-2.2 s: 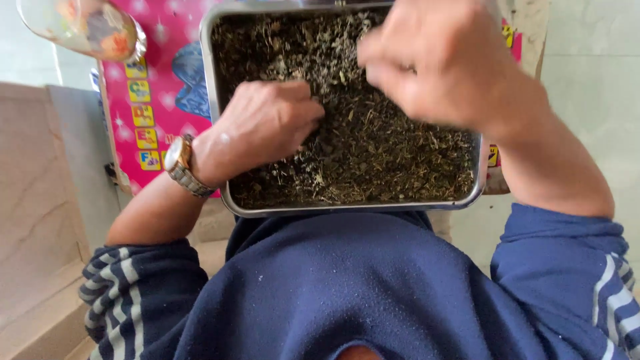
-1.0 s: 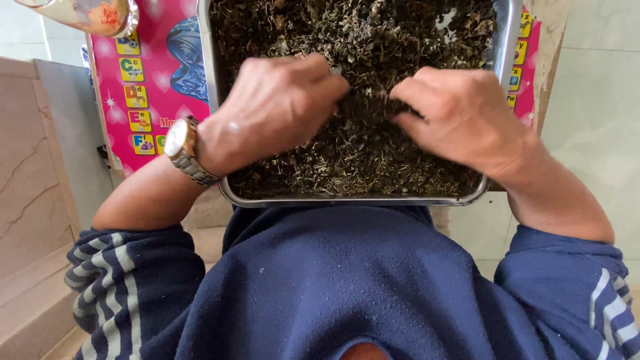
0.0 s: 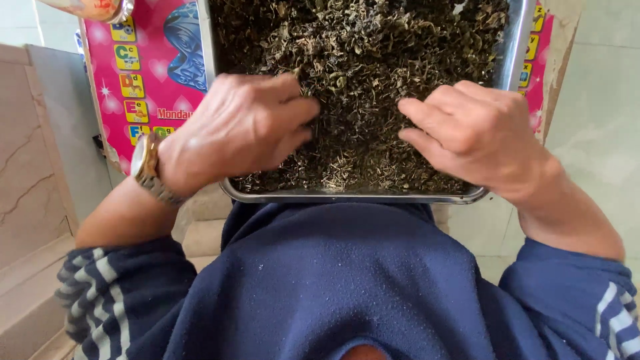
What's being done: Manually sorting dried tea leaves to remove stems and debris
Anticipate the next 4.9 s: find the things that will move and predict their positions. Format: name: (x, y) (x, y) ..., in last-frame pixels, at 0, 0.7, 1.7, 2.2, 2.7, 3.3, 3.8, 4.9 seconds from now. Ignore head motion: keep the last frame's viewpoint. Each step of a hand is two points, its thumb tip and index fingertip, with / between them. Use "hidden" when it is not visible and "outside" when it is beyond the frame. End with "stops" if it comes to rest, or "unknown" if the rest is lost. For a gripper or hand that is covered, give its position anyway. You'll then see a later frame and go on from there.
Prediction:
left hand: (306, 128)/(296, 123) (340, 140)/(353, 127) (322, 86)/(317, 79) (326, 88)/(322, 83) (368, 89)/(353, 87) (380, 41)/(365, 55) (372, 65)/(363, 63) (374, 64)/(368, 64)
right hand: (398, 127)/(411, 115) (372, 158)/(368, 104) (405, 79)/(408, 88) (422, 71)/(425, 77) (431, 30)/(427, 26) (447, 32)/(446, 35) (448, 41)/(445, 53) (409, 64)/(414, 62)

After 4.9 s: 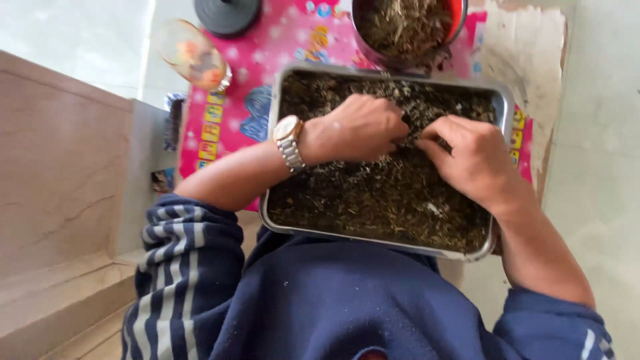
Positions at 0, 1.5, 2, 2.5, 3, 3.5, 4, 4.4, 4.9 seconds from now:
left hand: (393, 140)/(388, 139) (424, 13)/(446, 15) (372, 155)/(376, 146) (383, 152)/(388, 150) (374, 169)/(371, 153) (376, 167)/(385, 152) (346, 171)/(345, 145) (370, 152)/(372, 154) (357, 168)/(356, 139)
right hand: (418, 142)/(422, 141) (400, 165)/(406, 143) (405, 152)/(409, 149) (402, 155)/(400, 148) (396, 157)/(402, 145) (399, 172)/(395, 158) (422, 153)/(406, 135) (407, 153)/(394, 136) (413, 166)/(414, 149)

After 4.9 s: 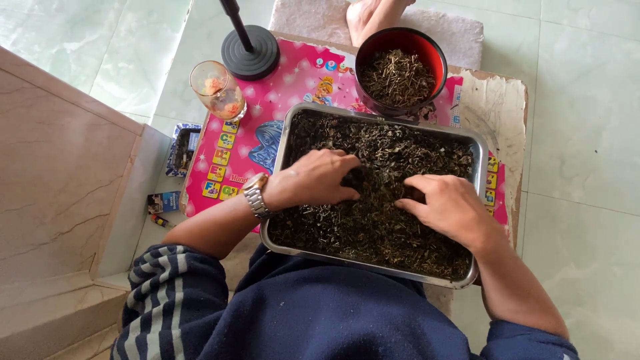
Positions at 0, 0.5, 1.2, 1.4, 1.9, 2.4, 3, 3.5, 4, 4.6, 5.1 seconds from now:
left hand: (355, 196)/(354, 171) (378, 166)/(383, 161) (369, 176)/(371, 164) (369, 177)/(371, 165) (368, 192)/(375, 174) (365, 189)/(371, 172) (366, 193)/(372, 176) (369, 175)/(367, 175) (372, 208)/(384, 174) (360, 158)/(374, 159) (358, 141)/(365, 145)
right hand: (405, 197)/(405, 183) (401, 178)/(399, 173) (408, 181)/(420, 197) (406, 183)/(413, 190) (421, 149)/(422, 156) (413, 109)/(414, 100) (400, 204)/(401, 186) (396, 183)/(397, 181) (394, 201)/(406, 177) (422, 164)/(408, 156) (407, 159)/(403, 151)

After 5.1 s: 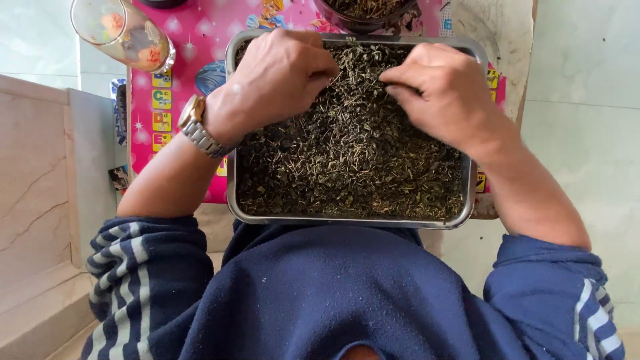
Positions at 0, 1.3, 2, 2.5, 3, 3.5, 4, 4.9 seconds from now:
left hand: (322, 73)/(333, 77) (314, 102)/(325, 96) (285, 122)/(297, 128) (312, 123)/(314, 128) (327, 100)/(334, 100) (335, 99)/(329, 108) (348, 108)/(349, 107) (336, 89)/(335, 100)
right hand: (388, 86)/(381, 77) (379, 112)/(379, 102) (376, 108)/(374, 99) (377, 95)/(372, 85) (383, 107)/(386, 106) (390, 94)/(391, 98) (393, 102)/(389, 104) (397, 112)/(395, 108)

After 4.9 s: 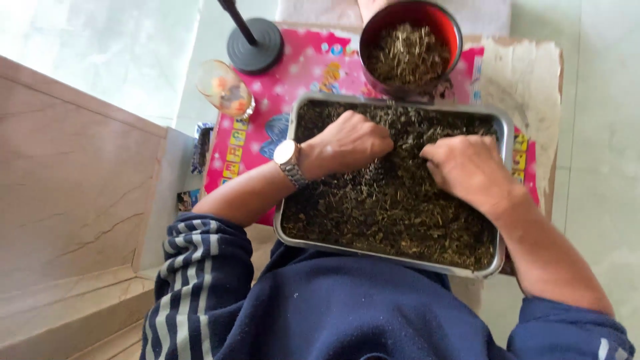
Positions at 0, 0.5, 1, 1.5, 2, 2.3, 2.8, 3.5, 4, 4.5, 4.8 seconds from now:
loose dried tea leaves: (392, 182) (387, 182) (387, 186) (388, 184) (386, 180) (386, 180) (387, 178) (383, 179) (384, 178) (380, 179) (376, 179)
left hand: (376, 140)/(375, 149) (390, 150)/(392, 149) (390, 82)/(390, 88) (389, 92)/(382, 94) (373, 156)/(370, 151) (375, 162)/(375, 152) (376, 167)/(375, 155) (375, 169)/(373, 156) (380, 180)/(381, 164) (386, 165)/(388, 162) (386, 147)/(381, 154)
right hand: (429, 164)/(428, 161) (428, 160)/(433, 159) (417, 163)/(433, 163) (431, 115)/(433, 120) (428, 145)/(425, 128) (429, 170)/(428, 163) (417, 168)/(416, 163) (409, 162)/(410, 157) (398, 181)/(403, 159) (402, 168)/(396, 160) (408, 154)/(405, 149)

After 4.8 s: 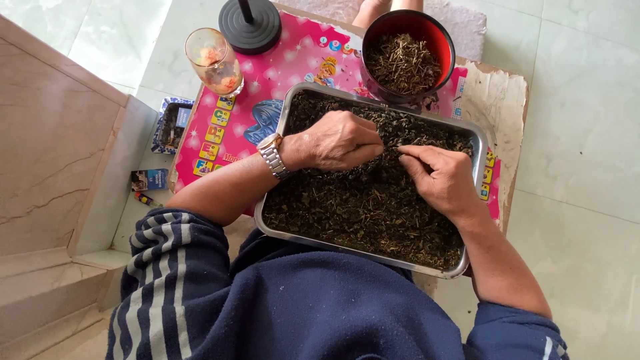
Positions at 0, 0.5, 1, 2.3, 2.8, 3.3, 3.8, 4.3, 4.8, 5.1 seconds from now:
left hand: (384, 147)/(376, 153) (375, 185)/(390, 157) (388, 166)/(391, 160) (349, 150)/(359, 154) (363, 208)/(369, 203) (335, 145)/(333, 142) (367, 140)/(366, 147) (380, 152)/(381, 149) (390, 161)/(389, 156) (394, 156)/(406, 146)
right hand: (402, 156)/(398, 151) (386, 179)/(394, 160) (397, 158)/(398, 150) (417, 161)/(413, 153) (400, 237)/(410, 203) (416, 170)/(413, 166) (408, 158)/(409, 154) (396, 175)/(402, 168) (396, 158)/(395, 157) (399, 153)/(398, 157)

